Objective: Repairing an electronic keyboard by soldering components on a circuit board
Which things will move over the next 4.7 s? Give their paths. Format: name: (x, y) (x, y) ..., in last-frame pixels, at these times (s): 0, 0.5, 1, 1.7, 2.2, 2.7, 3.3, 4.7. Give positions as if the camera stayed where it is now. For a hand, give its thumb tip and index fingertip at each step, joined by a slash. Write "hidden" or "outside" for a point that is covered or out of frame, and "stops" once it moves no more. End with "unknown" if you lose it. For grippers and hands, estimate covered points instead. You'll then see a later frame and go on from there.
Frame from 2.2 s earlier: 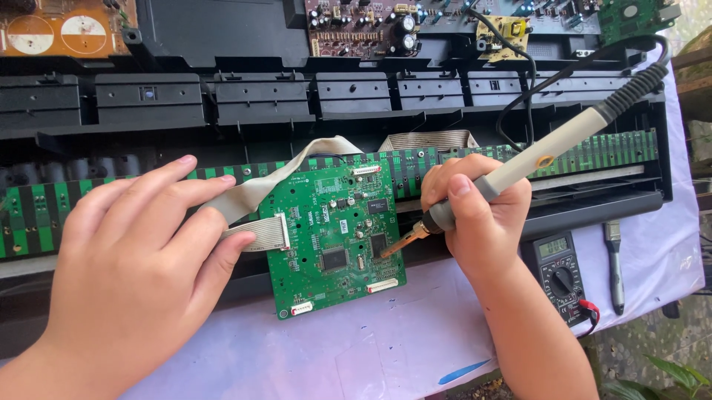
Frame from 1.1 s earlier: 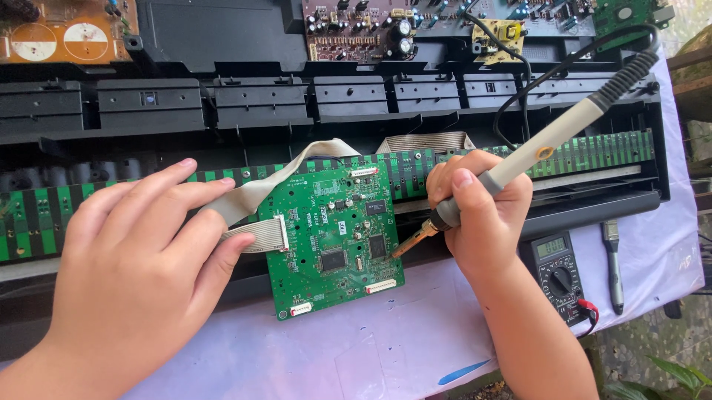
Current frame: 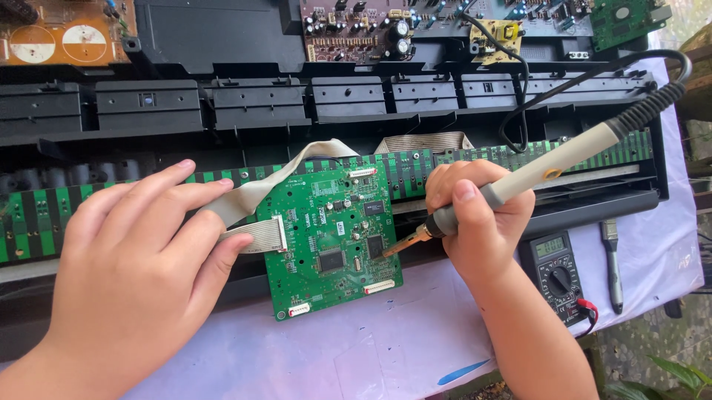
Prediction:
grey and white soldering iron: (532, 174) (531, 154) (537, 153) (537, 184) (538, 193) (537, 190) (541, 195) (530, 181)
right hand: (458, 183)/(444, 204) (467, 165)/(452, 194) (482, 151)/(460, 180) (473, 181)/(450, 201) (465, 195)/(445, 213) (463, 195)/(443, 214) (474, 187)/(452, 203) (462, 188)/(438, 204)

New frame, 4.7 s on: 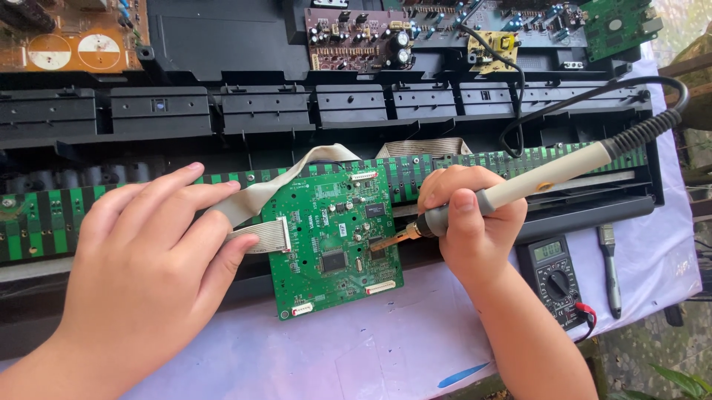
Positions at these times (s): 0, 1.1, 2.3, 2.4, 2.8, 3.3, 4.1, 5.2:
grey and white soldering iron: (525, 184) (527, 181) (547, 210) (548, 207) (552, 195) (544, 243) (548, 229) (544, 244)
right hand: (460, 191)/(438, 207) (469, 185)/(436, 195) (502, 202)/(461, 206) (508, 197)/(467, 198) (503, 182)/(467, 201) (489, 232)/(452, 222) (497, 225)/(460, 213) (491, 241)/(452, 219)

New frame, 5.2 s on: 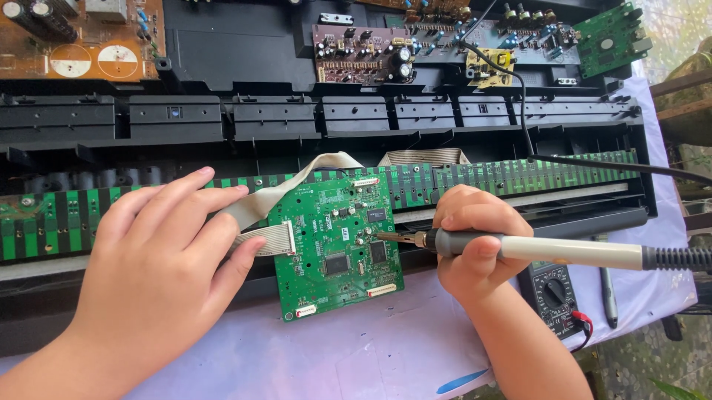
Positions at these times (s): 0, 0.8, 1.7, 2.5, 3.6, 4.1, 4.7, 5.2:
grey and white soldering iron: (538, 249) (526, 299) (538, 249) (532, 233) (533, 256) (528, 278) (533, 277) (552, 259)
right hand: (488, 245)/(452, 225) (474, 290)/(449, 249) (490, 249)/(470, 218) (477, 231)/(456, 220) (481, 247)/(459, 221) (468, 261)/(452, 232) (478, 261)/(456, 236) (506, 236)/(491, 223)

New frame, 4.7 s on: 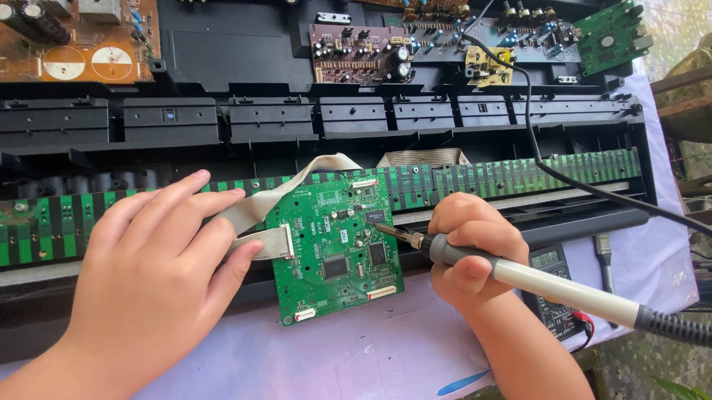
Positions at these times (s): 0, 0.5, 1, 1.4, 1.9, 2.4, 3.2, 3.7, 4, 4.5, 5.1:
grey and white soldering iron: (534, 281) (554, 262) (549, 267) (551, 270) (551, 269) (547, 272) (541, 275) (553, 253) (542, 221) (540, 189) (533, 215)
right hand: (478, 265)/(456, 239) (507, 239)/(491, 225) (497, 241)/(485, 230) (503, 242)/(489, 229) (502, 242)/(488, 233) (496, 243)/(484, 230) (489, 258)/(471, 237) (504, 231)/(491, 223) (502, 208)/(480, 197) (494, 179)/(467, 186) (481, 208)/(457, 202)

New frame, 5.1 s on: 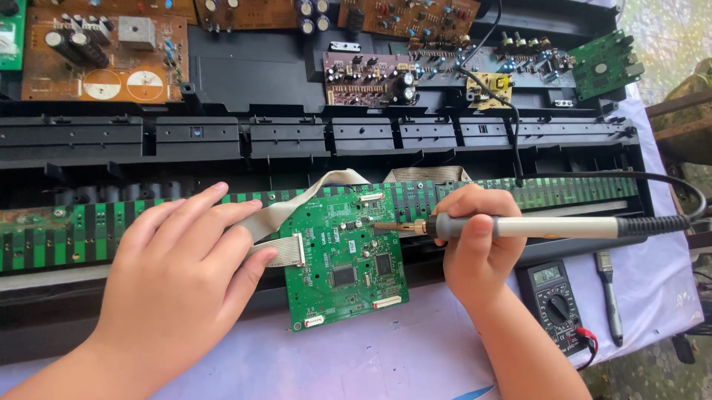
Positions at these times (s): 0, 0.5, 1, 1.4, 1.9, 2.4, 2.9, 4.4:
grey and white soldering iron: (530, 227) (530, 229) (529, 213) (516, 196) (531, 202) (532, 214) (528, 218) (530, 225)
right hand: (481, 220)/(459, 215) (481, 218)/(459, 214) (488, 207)/(464, 201) (475, 184)/(452, 196) (492, 189)/(466, 193) (484, 199)/(464, 204) (479, 206)/(462, 201) (477, 209)/(460, 203)

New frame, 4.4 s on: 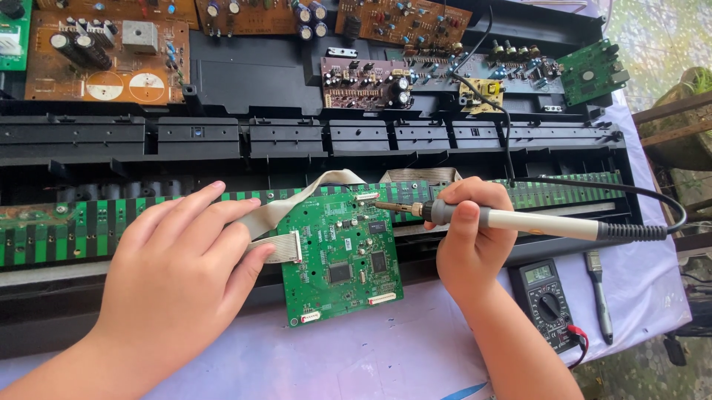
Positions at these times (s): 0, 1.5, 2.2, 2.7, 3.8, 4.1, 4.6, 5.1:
grey and white soldering iron: (518, 221) (521, 229) (525, 225) (527, 221) (526, 221) (522, 224) (515, 237) (524, 239)
right hand: (468, 205)/(453, 201) (472, 214)/(454, 209) (476, 210)/(456, 207) (480, 202)/(459, 206) (477, 204)/(460, 203) (475, 207)/(460, 204) (465, 222)/(451, 211) (476, 220)/(459, 213)

